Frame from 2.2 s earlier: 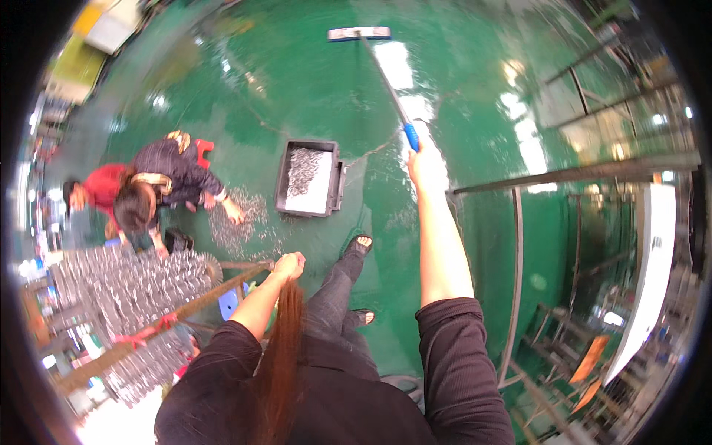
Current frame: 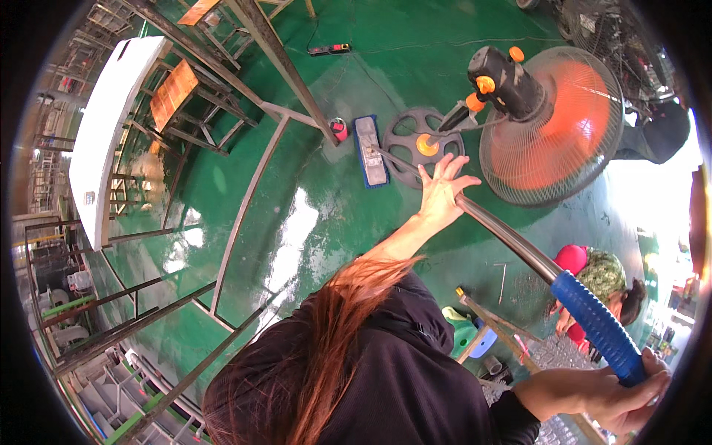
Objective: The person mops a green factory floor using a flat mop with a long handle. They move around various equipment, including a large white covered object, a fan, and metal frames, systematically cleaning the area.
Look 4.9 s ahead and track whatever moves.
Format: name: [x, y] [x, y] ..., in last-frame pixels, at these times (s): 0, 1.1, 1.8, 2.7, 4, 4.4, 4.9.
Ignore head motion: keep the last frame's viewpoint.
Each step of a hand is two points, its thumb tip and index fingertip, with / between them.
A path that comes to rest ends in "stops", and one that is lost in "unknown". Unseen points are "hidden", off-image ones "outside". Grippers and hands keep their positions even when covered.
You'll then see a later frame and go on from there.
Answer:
flat mop with long metal handle and blue grip: [465, 205] [456, 111] [392, 62] [372, 35] [405, 71] [416, 92] [424, 139]
left hand: [459, 197]/[475, 185] [452, 140]/[450, 138] [402, 82]/[392, 82] [387, 66]/[380, 61] [413, 108]/[409, 97] [425, 129]/[424, 116] [425, 149]/[423, 141]

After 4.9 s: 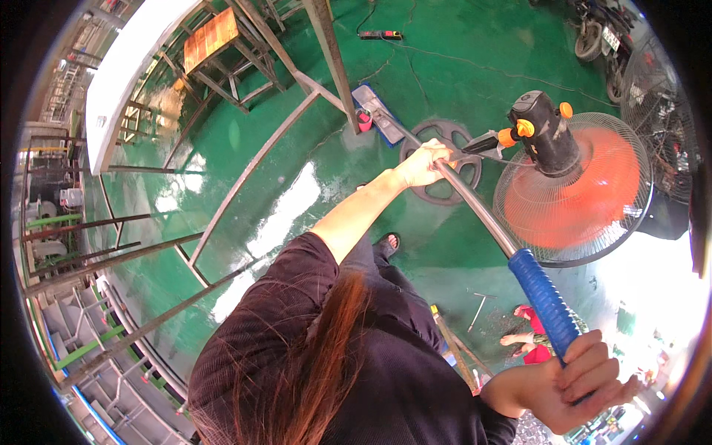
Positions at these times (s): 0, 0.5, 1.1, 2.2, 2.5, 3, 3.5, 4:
flat mop with long metal handle and blue grip: [447, 172] [447, 216] [367, 331] [486, 304] [498, 274] [555, 256] [580, 263] [551, 292]
left hand: [443, 172]/[444, 164] [443, 199]/[446, 194] [383, 295]/[382, 290] [442, 275]/[439, 275] [459, 259]/[458, 255] [532, 248]/[530, 245] [581, 244]/[579, 244] [549, 265]/[548, 265]
right hand: [606, 396]/[636, 365] [570, 436]/[602, 404] outside [602, 365]/[608, 358] [608, 308]/[612, 300] [658, 269]/[656, 257] [680, 262]/[682, 249] [659, 262]/[659, 256]

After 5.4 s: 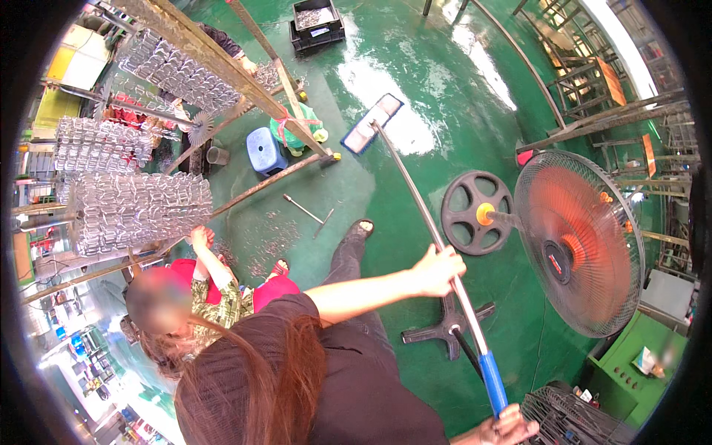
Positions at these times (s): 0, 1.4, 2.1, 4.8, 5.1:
flat mop with long metal handle and blue grip: [436, 237] [419, 329] [441, 374] outside outside
left hand: [451, 285]/[455, 276] [450, 335]/[448, 331] [469, 380]/[461, 370] outside [277, 436]/[275, 435]
right hand: [515, 430]/[527, 422] outside outside outside outside

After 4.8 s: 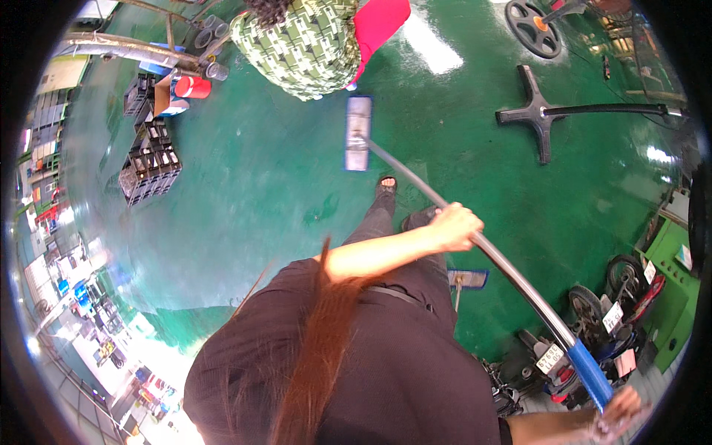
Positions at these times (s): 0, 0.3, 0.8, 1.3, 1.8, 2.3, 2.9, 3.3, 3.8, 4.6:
flat mop with long metal handle and blue grip: [441, 202] [382, 217] [454, 252] [371, 270] [236, 220] [207, 259] [165, 208] [154, 205] [149, 227] [127, 205]
left hand: [466, 240]/[469, 235] [373, 205]/[369, 204] [468, 282]/[469, 280] [403, 292]/[401, 288] [262, 200]/[265, 194] [249, 270]/[252, 267] [195, 190]/[201, 188] [189, 194]/[192, 189] [180, 221]/[181, 217] [160, 197]/[160, 194]

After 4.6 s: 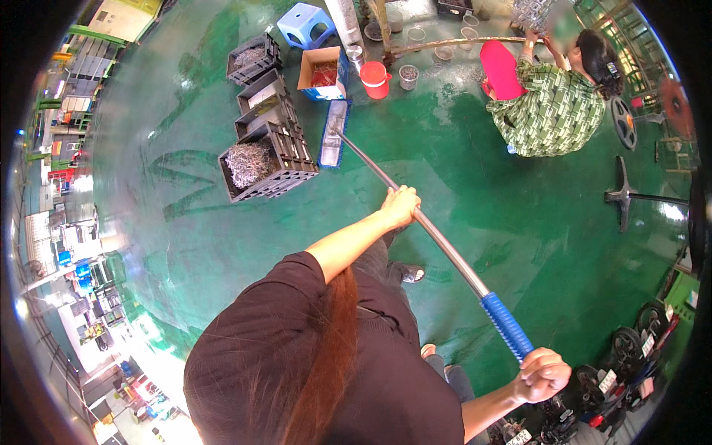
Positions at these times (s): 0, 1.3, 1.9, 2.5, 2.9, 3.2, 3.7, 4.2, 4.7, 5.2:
flat mop with long metal handle and blue grip: [419, 216] [544, 361] [534, 369] [384, 254] [330, 218] [350, 260] [432, 409] [447, 422] [339, 339] [293, 365]
left hand: [413, 215]/[413, 210] [534, 348]/[539, 344] [517, 396]/[524, 392] [408, 295]/[411, 284] [355, 198]/[347, 194] [369, 222]/[359, 221] [427, 420]/[429, 420] [445, 405]/[454, 404] [338, 368]/[344, 366] [308, 337]/[319, 337]
right hand: [541, 372]/[536, 375] [479, 441]/[487, 439] outside [479, 419]/[501, 408] [377, 367]/[379, 355] [399, 396]/[405, 382] outside outside outside outside

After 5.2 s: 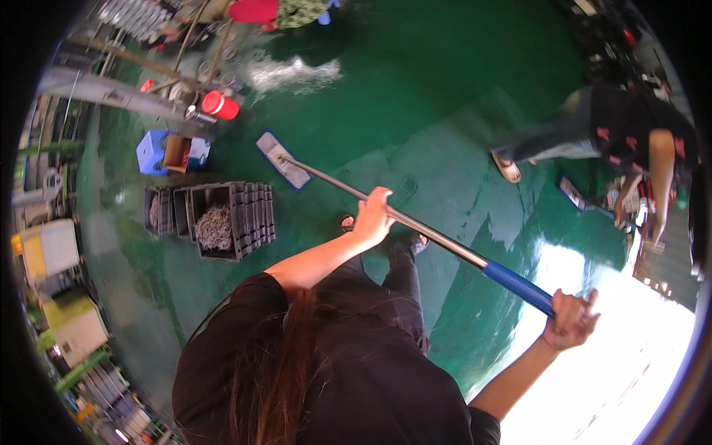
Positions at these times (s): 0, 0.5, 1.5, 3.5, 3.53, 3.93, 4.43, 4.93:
flat mop with long metal handle and blue grip: [397, 216] [575, 213] [428, 288] [378, 373] [368, 376] [321, 407] [431, 430] outside
left hand: [390, 214]/[389, 192] [556, 214]/[561, 194] [461, 311]/[458, 307] [416, 385]/[411, 382] [406, 384]/[401, 380] [323, 377]/[321, 375] [450, 422]/[454, 418] [417, 442]/[411, 443]
right hand: [599, 316]/[592, 295] [606, 356]/[601, 358] [601, 431]/[599, 423] [531, 440]/[532, 430] [524, 443]/[525, 432] outside/[386, 441] outside outside

